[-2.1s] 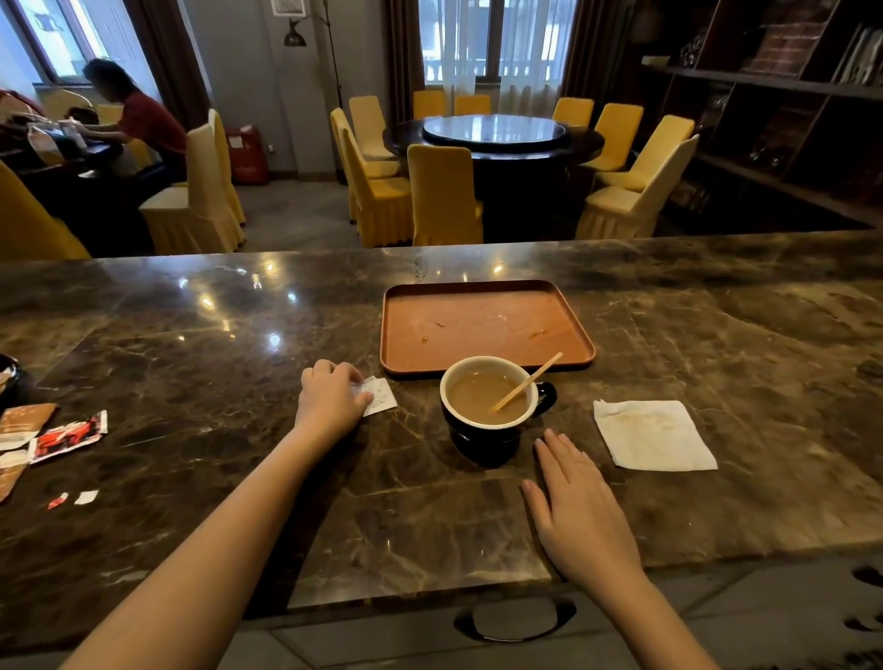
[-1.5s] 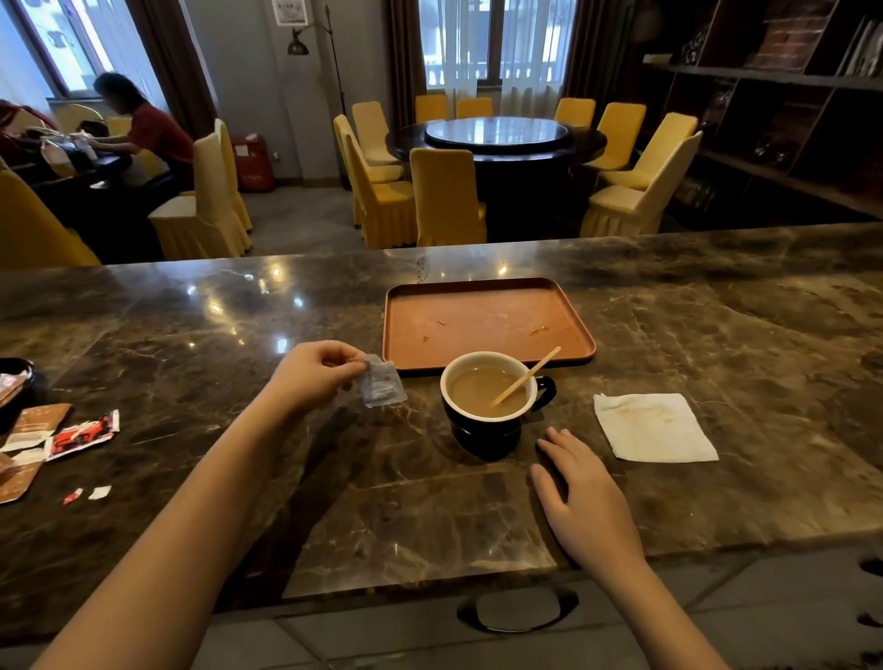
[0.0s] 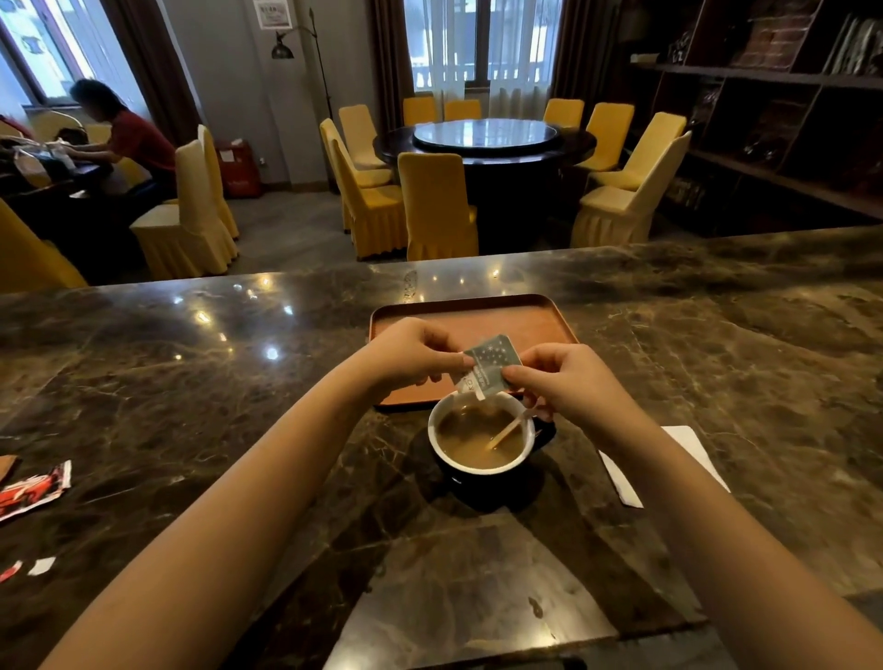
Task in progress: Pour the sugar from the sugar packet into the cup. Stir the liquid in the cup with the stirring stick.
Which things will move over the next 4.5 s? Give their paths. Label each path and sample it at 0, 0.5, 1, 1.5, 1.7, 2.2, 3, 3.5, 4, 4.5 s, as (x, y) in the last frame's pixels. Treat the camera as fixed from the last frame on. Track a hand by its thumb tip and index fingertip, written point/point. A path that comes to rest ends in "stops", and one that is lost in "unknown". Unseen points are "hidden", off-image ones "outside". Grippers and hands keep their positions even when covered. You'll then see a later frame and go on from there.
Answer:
small white sugar packet: (491, 365) (481, 370) (482, 374) (487, 377) (489, 375) (496, 369) (368, 432) stops
left hand: (473, 362)/(468, 369) (472, 378)/(453, 385) (473, 382)/(448, 385) (475, 390)/(454, 392) (478, 388)/(456, 390) (459, 368)/(470, 355) (352, 411)/(359, 407) (330, 425)/(310, 399) (338, 443)/(317, 410) (341, 444)/(316, 411)
right hand: (503, 368)/(501, 374) (495, 372)/(492, 375) (489, 381)/(488, 381) (496, 382)/(493, 382) (498, 382)/(495, 381) (503, 376)/(503, 373) (519, 383)/(504, 400) (519, 391)/(505, 405) (513, 393)/(501, 405) (527, 373)/(518, 386)

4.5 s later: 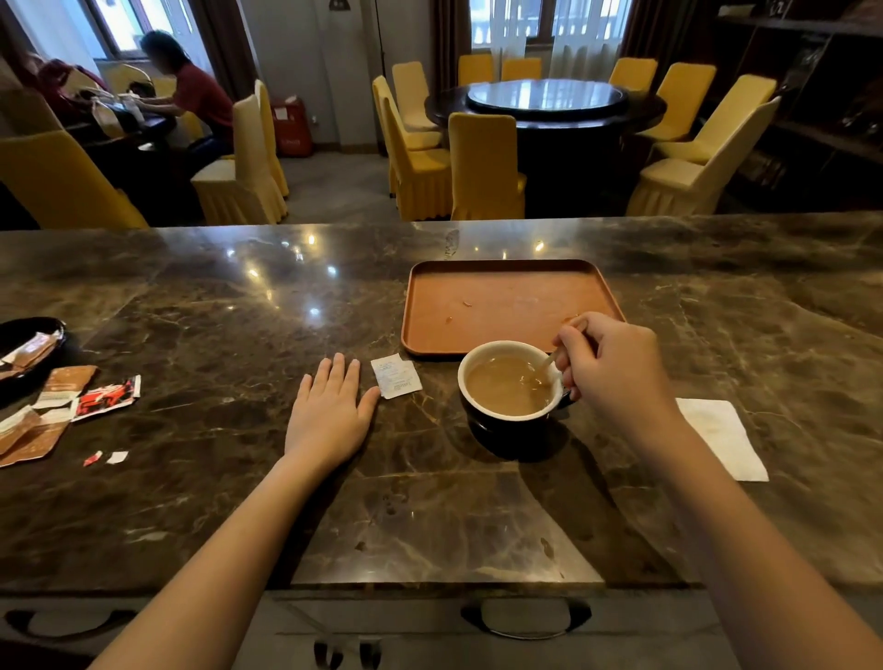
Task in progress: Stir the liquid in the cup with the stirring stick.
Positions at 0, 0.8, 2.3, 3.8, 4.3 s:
wooden stirring stick: (553, 358) (545, 352) (592, 343) (651, 389) (619, 414)
right hand: (562, 326)/(552, 340) (543, 332)/(532, 345) (621, 321)/(600, 323) (706, 382)/(672, 379) (663, 436)/(638, 420)

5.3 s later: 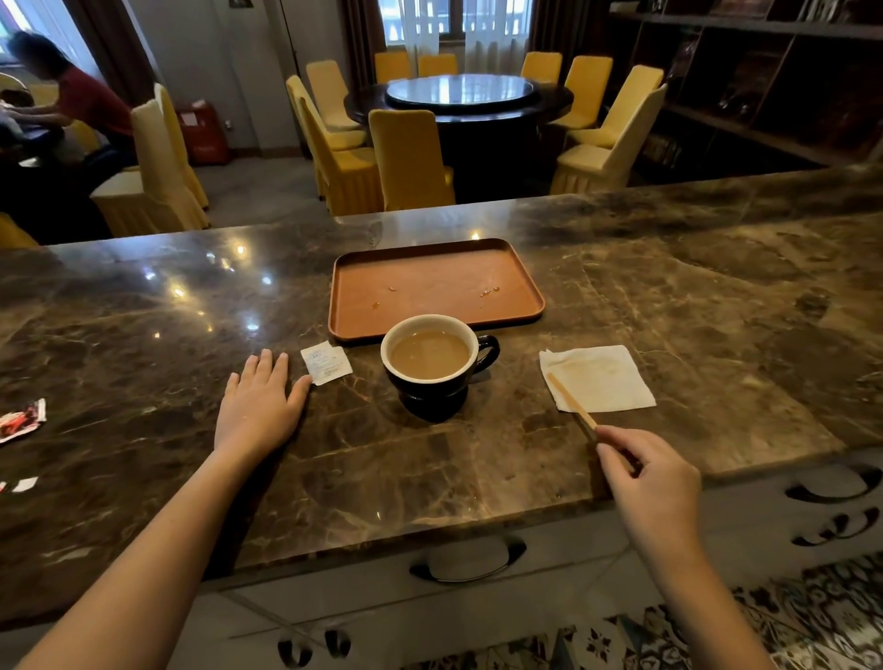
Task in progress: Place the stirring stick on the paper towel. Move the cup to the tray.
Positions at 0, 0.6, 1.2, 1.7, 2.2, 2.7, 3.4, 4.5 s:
wooden stirring stick: (585, 417) (590, 420) (589, 422) (568, 394) (595, 431) stops
black cup with white rim: (430, 363) (430, 363) (430, 363) (430, 363) (430, 363) (430, 365) (429, 363) (435, 272)
right hand: (602, 446)/(595, 421) (593, 458)/(592, 433) (600, 455)/(592, 448) (565, 389)/(566, 379) (477, 339)/(468, 346) (478, 355)/(471, 371) (476, 350)/(484, 368) (470, 267)/(465, 283)

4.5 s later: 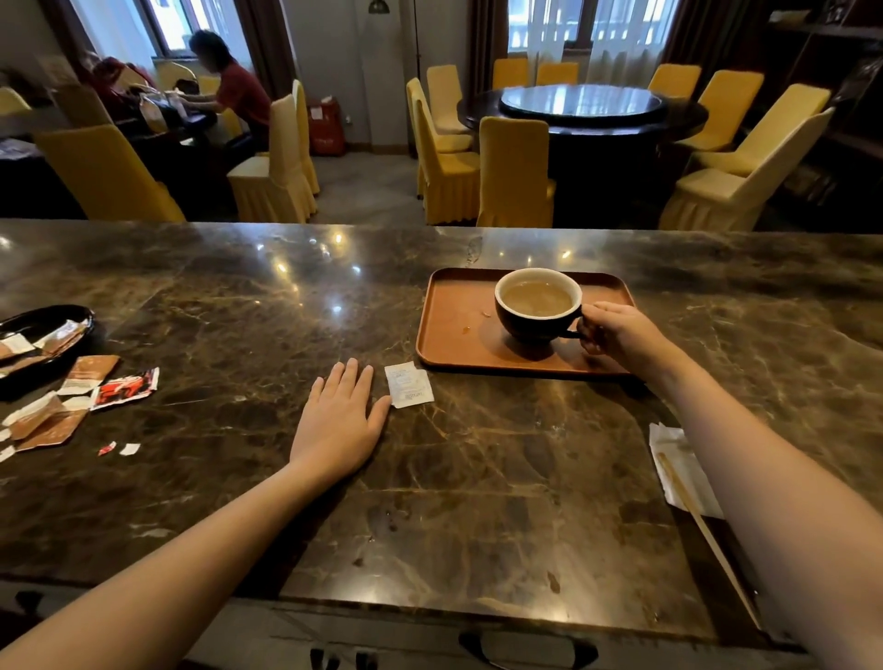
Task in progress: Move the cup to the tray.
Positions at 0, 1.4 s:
right hand: (581, 308)/(569, 323) (585, 301)/(584, 286)

